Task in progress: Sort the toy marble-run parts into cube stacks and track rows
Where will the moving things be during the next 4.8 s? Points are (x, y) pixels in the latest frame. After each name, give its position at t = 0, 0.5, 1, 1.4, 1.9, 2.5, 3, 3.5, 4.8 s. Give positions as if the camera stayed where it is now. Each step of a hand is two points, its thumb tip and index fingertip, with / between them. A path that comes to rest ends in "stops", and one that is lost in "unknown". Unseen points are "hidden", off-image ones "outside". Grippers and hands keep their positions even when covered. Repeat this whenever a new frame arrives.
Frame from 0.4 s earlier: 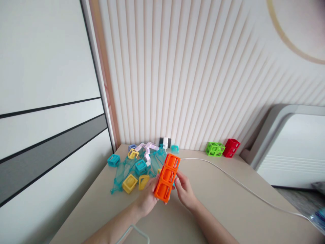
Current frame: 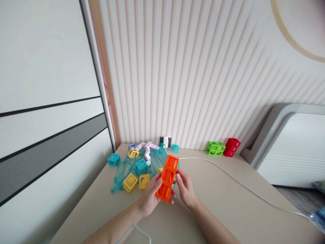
orange cube stack: (167, 178) (169, 180) (169, 178) (173, 174) (167, 167) (161, 173) (164, 174) (163, 190) (172, 170)
left hand: (162, 177)/(170, 175) (168, 185)/(172, 178) (168, 182)/(170, 176) (162, 178)/(167, 172) (160, 171)/(163, 163) (159, 171)/(167, 171) (161, 172)/(166, 173) (154, 173)/(161, 170) (165, 182)/(163, 167)
right hand: (176, 175)/(168, 172) (177, 173)/(169, 174) (174, 172)/(168, 173) (183, 169)/(175, 174) (166, 179)/(168, 166) (170, 178)/(169, 167) (169, 187)/(174, 168) (164, 197)/(166, 174) (175, 183)/(173, 168)

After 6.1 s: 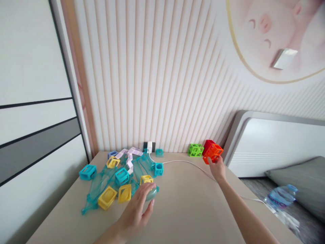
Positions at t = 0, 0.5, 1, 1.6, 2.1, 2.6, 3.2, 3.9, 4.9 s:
yellow marble-run cube: (147, 181) (147, 181) (147, 181) (147, 181) (147, 183) (149, 178) (126, 169) (129, 172) (138, 176)
yellow marble-run cube: (125, 193) (125, 193) (125, 193) (125, 193) (125, 193) (125, 193) hidden hidden (156, 170)
left hand: (151, 202)/(155, 187) (151, 201)/(157, 191) (152, 202)/(159, 194) (142, 187)/(146, 176) (140, 191)/(147, 177) (143, 191)/(147, 175) (126, 173)/(124, 168) (129, 174)/(127, 169) (137, 176)/(133, 168)
right hand: (208, 156)/(213, 155) (214, 160)/(216, 158) (213, 158)/(221, 154) (147, 184)/(144, 177) (151, 188)/(149, 179) (154, 182)/(153, 181) (138, 199)/(134, 187) (128, 199)/(120, 195) (160, 173)/(161, 166)

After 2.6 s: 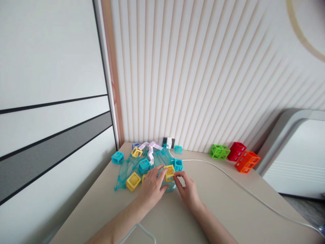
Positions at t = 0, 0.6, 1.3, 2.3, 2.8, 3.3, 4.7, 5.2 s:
yellow marble-run cube: (170, 172) (150, 161) (152, 163) (160, 169) (162, 171) (162, 171) (163, 171) (165, 173)
yellow marble-run cube: (144, 178) hidden hidden (177, 166) (175, 167) (176, 166) (174, 167) (176, 171)
left hand: (164, 183)/(168, 169) (150, 164)/(148, 159) (153, 165)/(150, 161) (160, 168)/(156, 160) (162, 171)/(158, 162) (162, 170)/(158, 162) (163, 171)/(159, 164) (165, 174)/(162, 166)
right hand: (175, 177)/(174, 176) (160, 190)/(156, 178) (151, 188)/(144, 182) (182, 170)/(183, 163) (175, 174)/(181, 161) (176, 173)/(183, 160) (172, 177)/(179, 164) (179, 172)/(177, 164)

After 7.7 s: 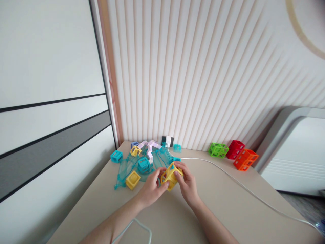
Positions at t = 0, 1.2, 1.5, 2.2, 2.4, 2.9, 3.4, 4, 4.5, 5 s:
yellow marble-run cube: (167, 180) (167, 181) (148, 160) (146, 164) (146, 167) (145, 173) (151, 171) (160, 175) (157, 172) (160, 173)
yellow marble-run cube: (175, 174) (171, 171) (142, 150) (141, 154) (140, 158) (137, 166) (146, 158) (160, 161) stops
yellow marble-run cube: (133, 180) (133, 180) (133, 180) hidden hidden hidden (165, 165) (172, 170) (168, 170) (171, 170)
left hand: (169, 182)/(169, 172) (168, 179)/(167, 170) (143, 157)/(143, 153) (141, 162)/(141, 155) (138, 167)/(138, 154) (136, 176)/(136, 157) (143, 165)/(145, 157) (156, 165)/(160, 170) (153, 163)/(157, 166) (156, 164)/(157, 164)
right hand: (176, 171)/(174, 166) (175, 177)/(174, 163) (163, 180)/(158, 174) (136, 186)/(133, 175) (135, 185)/(133, 179) (149, 171)/(145, 172) (168, 163)/(164, 159) (177, 173)/(176, 164) (171, 179)/(173, 164) (172, 171)/(172, 162)

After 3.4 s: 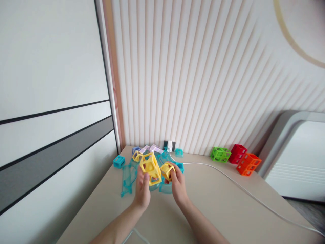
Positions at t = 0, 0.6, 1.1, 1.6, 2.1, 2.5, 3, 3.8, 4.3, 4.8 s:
yellow marble-run cube: (154, 176) (163, 180) (160, 178) (162, 178) (165, 176) (165, 176) (165, 176) (165, 175) (165, 177) (170, 176)
yellow marble-run cube: (149, 163) (162, 166) (159, 165) (161, 165) (164, 163) (164, 163) (164, 164) (164, 163) (165, 164) (172, 164)
yellow marble-run cube: (168, 171) (176, 175) (172, 176) (174, 176) (177, 174) (177, 174) (177, 175) (176, 174) (178, 175) (183, 178)
left hand: (146, 171)/(148, 162) (159, 170)/(162, 176) (156, 169)/(159, 172) (159, 169)/(159, 169) (167, 175)/(163, 167) (167, 174)/(163, 167) (167, 174)/(164, 168) (166, 175)/(162, 167) (168, 178)/(163, 166) (162, 179)/(160, 162)
right hand: (171, 168)/(166, 164) (180, 178)/(178, 169) (174, 185)/(175, 169) (175, 177)/(175, 167) (178, 173)/(176, 166) (180, 172)/(177, 166) (179, 173)/(176, 166) (176, 175)/(176, 166) (176, 175)/(176, 165) (176, 177)/(179, 166)

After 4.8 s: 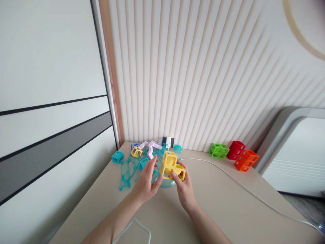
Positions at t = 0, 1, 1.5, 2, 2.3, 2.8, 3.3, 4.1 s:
yellow marble-run cube: (168, 171) (162, 179) (164, 178) (163, 178) (163, 178) (165, 174) (172, 169) (165, 171)
yellow marble-run cube: (170, 159) (162, 165) (163, 164) (162, 165) (162, 164) (165, 162) (174, 157) (166, 159)
yellow marble-run cube: (137, 152) (139, 152) (140, 152) (141, 152) (141, 151) (143, 148) (165, 176) (163, 185)
right hand: (173, 172)/(177, 162) (169, 176)/(171, 165) (170, 173)/(172, 164) (169, 174)/(171, 165) (169, 173)/(171, 165) (171, 171)/(174, 163) (179, 167)/(182, 160) (178, 170)/(176, 161)

